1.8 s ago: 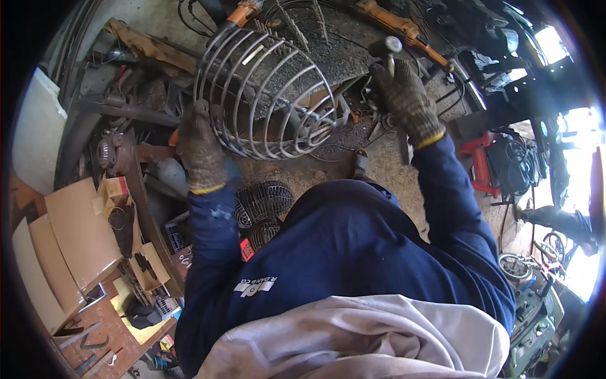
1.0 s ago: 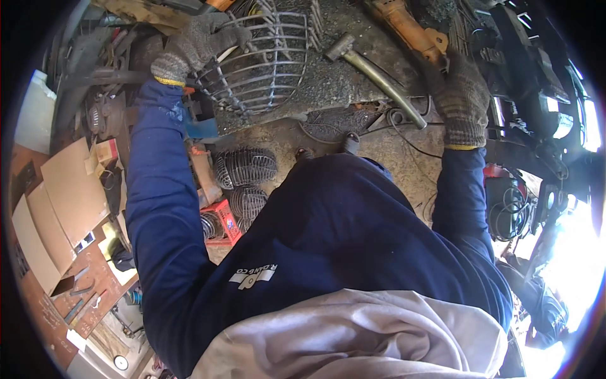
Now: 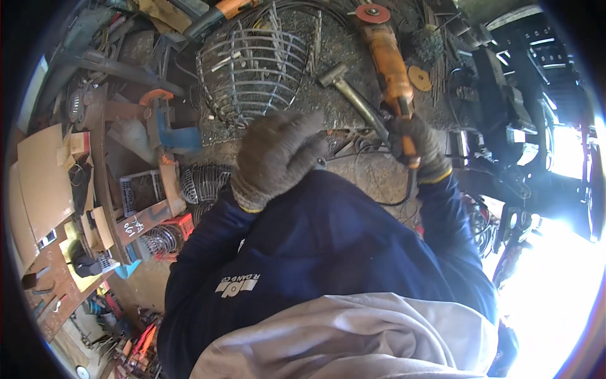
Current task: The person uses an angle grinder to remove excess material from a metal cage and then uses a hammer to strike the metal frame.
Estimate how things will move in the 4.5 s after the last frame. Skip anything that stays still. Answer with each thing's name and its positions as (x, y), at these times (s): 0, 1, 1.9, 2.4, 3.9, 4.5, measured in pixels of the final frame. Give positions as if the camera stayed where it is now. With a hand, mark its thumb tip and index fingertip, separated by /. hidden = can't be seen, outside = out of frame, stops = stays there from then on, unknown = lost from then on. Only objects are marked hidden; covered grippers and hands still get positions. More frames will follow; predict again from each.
domed metal wire cage: (252, 76) (252, 76) (252, 76) (252, 76) (295, 111) hidden
large orange angle grinder: (392, 74) (299, 135) (380, 129) (398, 154) (362, 171) (350, 169)
left hand: (324, 145)/(315, 113) (350, 176)/(356, 144) (393, 192)/(388, 165) (253, 57)/(240, 37) (321, 56)/(287, 10) unknown
right hand: (401, 123)/(391, 113) (321, 221)/(337, 190) (386, 141)/(392, 100) (398, 157)/(412, 121) (360, 206)/(372, 163) (359, 198)/(373, 147)

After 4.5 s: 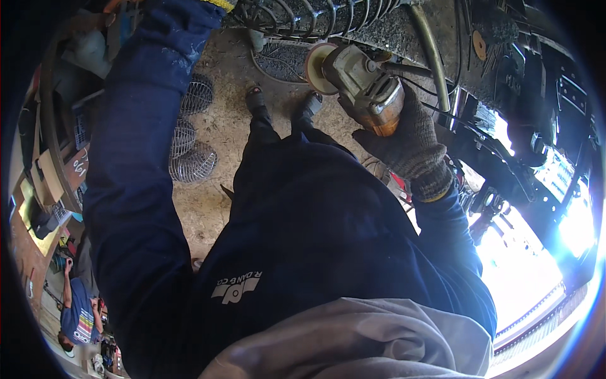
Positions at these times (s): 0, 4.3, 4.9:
large orange angle grinder: (371, 95) (373, 83) (372, 78)
right hand: (357, 135)/(388, 78) (366, 125)/(393, 68) (365, 123)/(388, 64)

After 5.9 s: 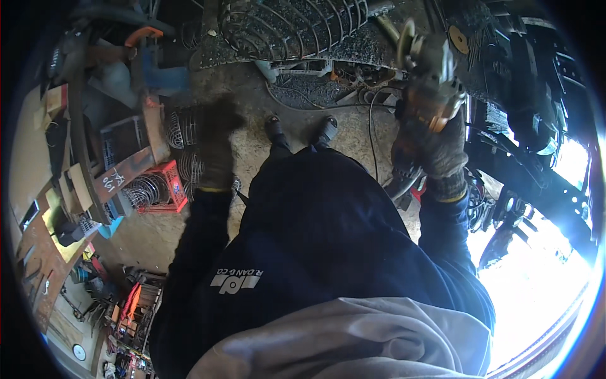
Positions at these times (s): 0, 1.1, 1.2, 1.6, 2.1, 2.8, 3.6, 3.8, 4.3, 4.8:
domed metal wire cage: (292, 23) (292, 23) (292, 23) (292, 23) (292, 23) (300, 17) (209, 26) (201, 30) (204, 47) (244, 62)
steel hammer: (390, 30) (390, 30) (390, 30) (390, 30) (390, 30) (390, 30) (388, 33) (385, 29) (396, 51) (396, 138)
large orange angle grinder: (428, 99) (454, 76) (447, 67) (443, 52) (437, 49) (429, 36) (429, 50) stops
left hand: (240, 113)/(237, 97) (436, 159)/(432, 140) (439, 148)/(431, 135) (446, 135)/(433, 116) (442, 145)/(425, 131) (350, 9)/outside (114, 24)/(130, 22) (107, 42)/(122, 37) (107, 68)/(126, 51) (149, 68)/(174, 43)
right hand: (408, 120)/(425, 87) (483, 61)/(457, 36) (470, 46)/(448, 32) (436, 41)/(442, 28) (423, 44)/(429, 33) (415, 40)/(431, 29) (391, 39)/(401, 22) (387, 40)/(396, 32) (389, 60)/(398, 48) (362, 155)/(386, 106)

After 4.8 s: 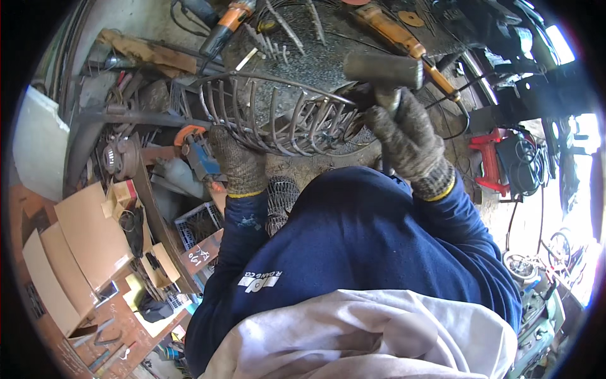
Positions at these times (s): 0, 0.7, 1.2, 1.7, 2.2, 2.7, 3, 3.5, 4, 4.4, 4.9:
domed metal wire cage: (279, 114) (351, 140) (366, 130) (335, 127) (310, 118) (298, 125) (304, 131) (318, 124) (308, 118) (293, 125) (324, 137)
steel hammer: (386, 99) (449, 122) (450, 130) (431, 146) (420, 138) (402, 125) (392, 133) (458, 145) (425, 130) (412, 105) (411, 110)
left hand: (213, 134)/(225, 114) (319, 147)/(312, 110) (370, 146)/(356, 128) (334, 154)/(328, 145) (303, 147)/(300, 136) (268, 154)/(254, 129) (267, 153)/(255, 127) (301, 150)/(289, 134) (294, 145)/(286, 137) (252, 143)/(246, 124) (248, 138)/(258, 115)
right hand: (368, 118)/(368, 85) (436, 124)/(433, 99) (441, 136)/(440, 110) (417, 148)/(416, 125) (394, 146)/(393, 123) (391, 134)/(385, 102) (381, 146)/(381, 122) (402, 138)/(405, 120) (400, 129)/(403, 107) (401, 116)/(403, 101) (406, 112)/(398, 92)

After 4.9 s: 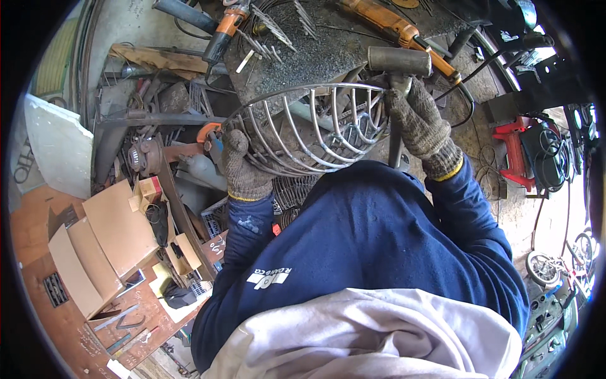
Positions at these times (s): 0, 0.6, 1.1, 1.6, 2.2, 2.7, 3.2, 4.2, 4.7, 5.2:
domed metal wire cage: (305, 128) (323, 120) (336, 122) (314, 88) (323, 112) (336, 114) (339, 115) (345, 111) (340, 114) (358, 123)
steel hammer: (398, 93) (416, 88) (408, 78) (412, 75) (418, 86) (420, 97) (416, 98) (423, 104) (424, 100) (421, 125)
left hand: (231, 136)/(240, 115) (298, 103)/(279, 72) (309, 99)/(313, 99) (236, 98)/(254, 92) (229, 111)/(247, 98) (248, 111)/(263, 96) (267, 103)/(278, 94) (280, 118)/(278, 96) (273, 128)/(263, 96) (317, 124)/(312, 98)
right hand: (389, 96)/(382, 75) (398, 90)/(395, 74) (394, 71)/(387, 58) (398, 72)/(394, 53) (392, 93)/(388, 75) (396, 87)/(395, 86) (405, 84)/(397, 74) (408, 84)/(404, 84) (407, 87)/(405, 82) (414, 82)/(400, 79)

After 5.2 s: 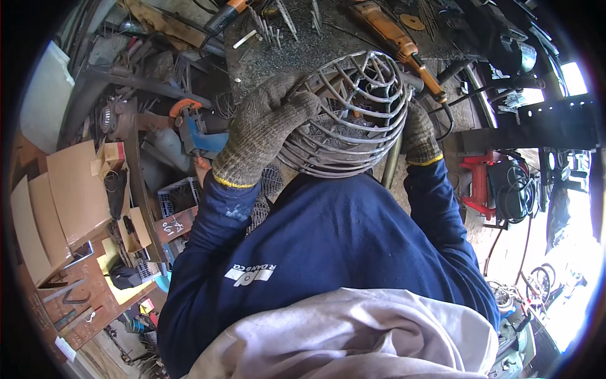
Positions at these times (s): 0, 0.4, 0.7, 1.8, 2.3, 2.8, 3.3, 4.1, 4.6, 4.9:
domed metal wire cage: (343, 116) (346, 118) (345, 119) (324, 107) (330, 107) (331, 113) (319, 108) (315, 102) (314, 107) (313, 108)
steel hammer: (400, 133) (398, 142) (397, 146) (405, 113) (407, 117) (410, 111) (360, 133) (362, 131) (388, 124) (394, 123)
left hand: (312, 101)/(310, 79) (299, 92)/(310, 79) (291, 111)/(300, 103) (271, 126)/(264, 104) (253, 109)/(268, 101) (304, 118)/(303, 106) (313, 123)/(315, 118) (309, 110)/(310, 118) (305, 105)/(306, 111) (292, 110)/(296, 106)
right hand: (402, 93)/(389, 88) (403, 94)/(391, 87) (399, 97)/(387, 90) (394, 94)/(390, 90) (402, 96)/(395, 92) (398, 98)/(398, 92) (358, 142)/(361, 123) (355, 140)/(355, 119) (365, 130)/(369, 107) (364, 130)/(369, 105)

